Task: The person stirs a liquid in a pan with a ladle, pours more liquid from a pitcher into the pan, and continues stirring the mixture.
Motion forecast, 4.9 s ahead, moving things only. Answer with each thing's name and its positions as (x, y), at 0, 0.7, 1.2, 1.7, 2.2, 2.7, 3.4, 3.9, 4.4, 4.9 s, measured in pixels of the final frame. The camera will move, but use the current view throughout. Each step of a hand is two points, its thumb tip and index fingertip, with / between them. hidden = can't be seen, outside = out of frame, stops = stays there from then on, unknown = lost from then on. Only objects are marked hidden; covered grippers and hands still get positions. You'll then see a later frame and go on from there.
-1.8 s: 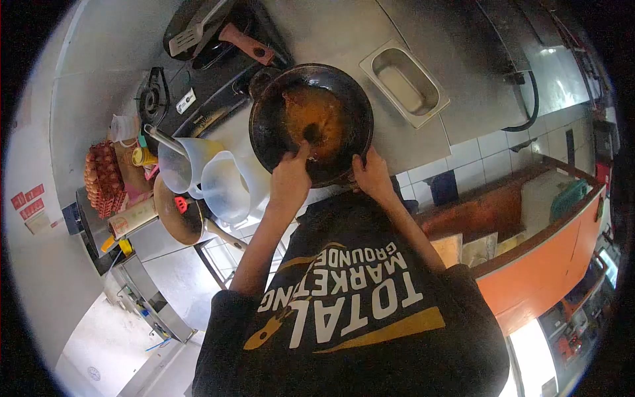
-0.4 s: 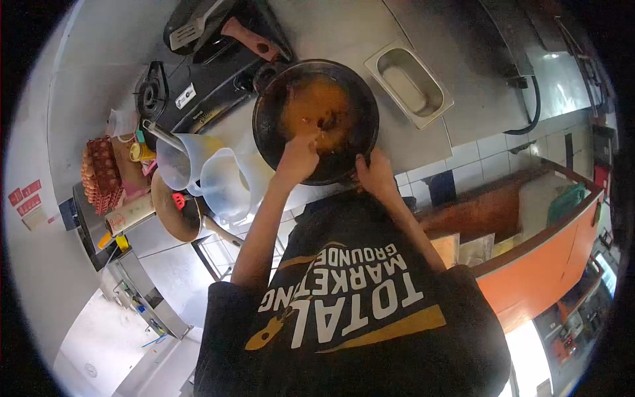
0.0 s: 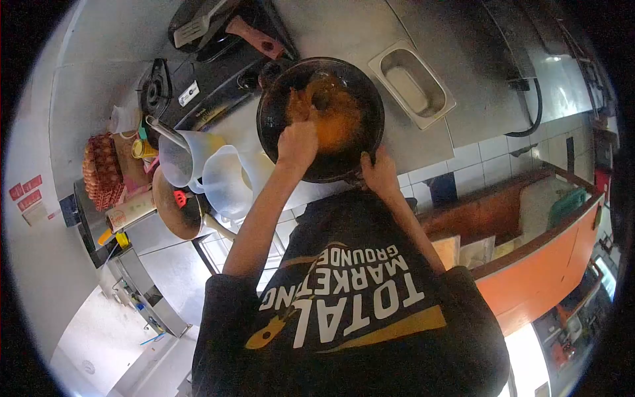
small metal ladle: (317, 104) (321, 103) (333, 129) (334, 122) (314, 111) (337, 119) (333, 122) (328, 132) (335, 115) (349, 141)
left hand: (308, 133)/(310, 129) (309, 137)/(311, 132) (316, 155)/(327, 138) (319, 146)/(327, 129) (304, 141)/(308, 122) (323, 146)/(330, 134) (320, 151)/(324, 143) (317, 163)/(325, 146) (323, 147)/(326, 130) (335, 169)/(338, 160)

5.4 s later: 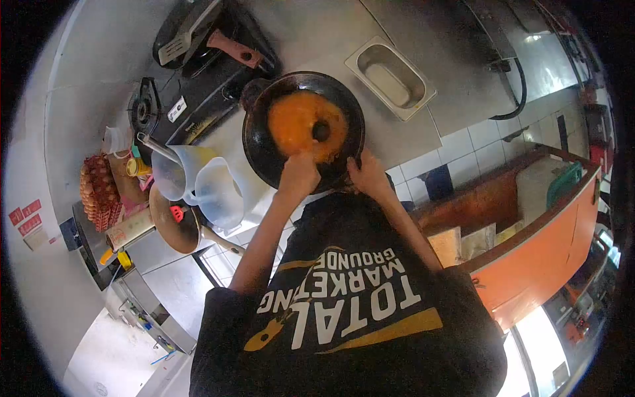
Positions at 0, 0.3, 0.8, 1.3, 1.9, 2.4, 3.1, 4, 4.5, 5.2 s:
small metal ladle: (319, 133) (321, 114) (329, 110) (322, 155) (330, 136) (315, 141) (332, 128) (323, 109) (321, 110) (310, 137)
left hand: (310, 163)/(312, 143) (313, 142)/(316, 133) (323, 144)/(325, 122) (304, 182)/(314, 161) (314, 168)/(320, 145) (302, 171)/(309, 154) (322, 162)/(325, 146) (317, 145)/(318, 127) (312, 135)/(315, 119) (300, 167)/(303, 146)

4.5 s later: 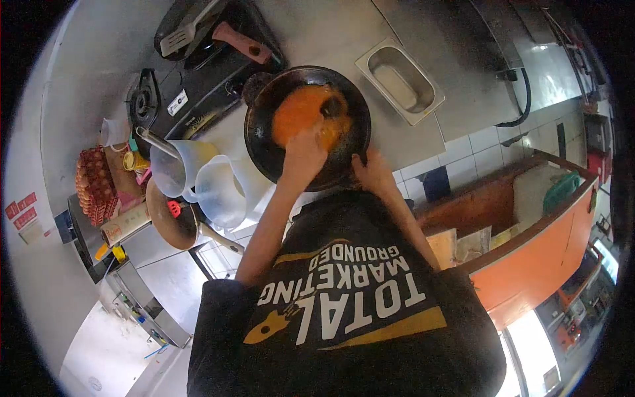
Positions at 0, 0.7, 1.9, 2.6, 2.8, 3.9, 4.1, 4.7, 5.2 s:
small metal ladle: (328, 110) (316, 137) (328, 114) (316, 121) (335, 142) (331, 153) (327, 139) (322, 145) (304, 125)
left hand: (319, 135)/(321, 120) (304, 167)/(308, 145) (316, 144)/(321, 124) (304, 155)/(308, 133) (327, 168)/(338, 154) (315, 182)/(323, 161) (312, 163)/(319, 146) (302, 173)/(314, 151) (296, 156)/(299, 138)

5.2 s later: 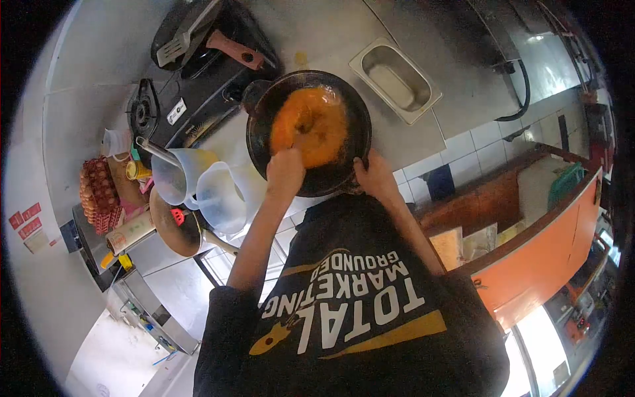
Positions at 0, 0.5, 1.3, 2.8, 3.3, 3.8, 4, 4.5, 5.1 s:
small metal ladle: (302, 129) (331, 138) (333, 133) (315, 155) (317, 160) (315, 165) (326, 151) (317, 137) (321, 152)
left hand: (294, 160)/(297, 142) (319, 168)/(328, 151) (316, 167)/(322, 145) (302, 173)/(307, 162) (298, 178)/(307, 167) (299, 186)/(309, 171) (314, 177)/(322, 162) (303, 168)/(309, 152) (306, 175)/(316, 155)

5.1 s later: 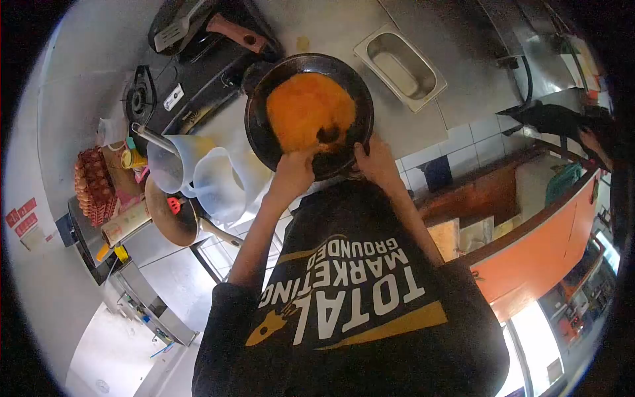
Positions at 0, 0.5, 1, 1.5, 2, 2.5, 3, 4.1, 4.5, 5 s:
small metal ladle: (323, 138) (328, 152) (303, 119) (331, 135) (330, 124) (315, 137) (301, 102) (310, 131) (334, 139) (305, 136)
left hand: (307, 161)/(317, 142) (307, 173)/(319, 153) (290, 150)/(293, 137) (318, 169)/(325, 146) (311, 160)/(318, 139) (301, 164)/(308, 143) (293, 134)/(292, 135) (294, 158)/(301, 141) (322, 172)/(327, 156) (293, 166)/(301, 147)

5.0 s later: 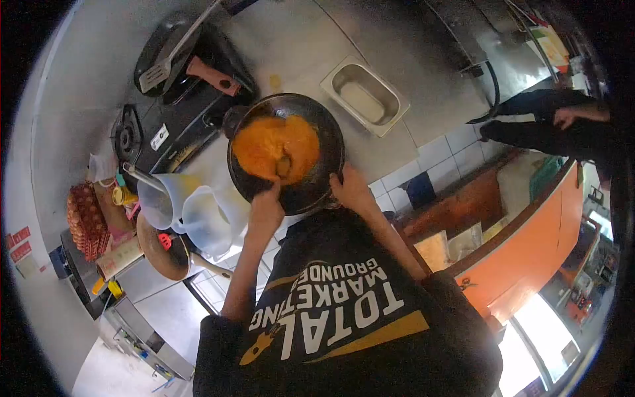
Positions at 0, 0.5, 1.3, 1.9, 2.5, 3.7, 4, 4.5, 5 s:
small metal ladle: (282, 170) (269, 141) (278, 155) (273, 139) (297, 140) (293, 169) (305, 175) (296, 150) (306, 174)
left hand: (274, 199)/(280, 180) (269, 170)/(266, 154) (274, 187)/(276, 176) (272, 169)/(269, 155) (288, 173)/(288, 161) (286, 197)/(290, 182) (298, 206)/(302, 187) (290, 179)/(294, 160) (296, 203)/(299, 180)

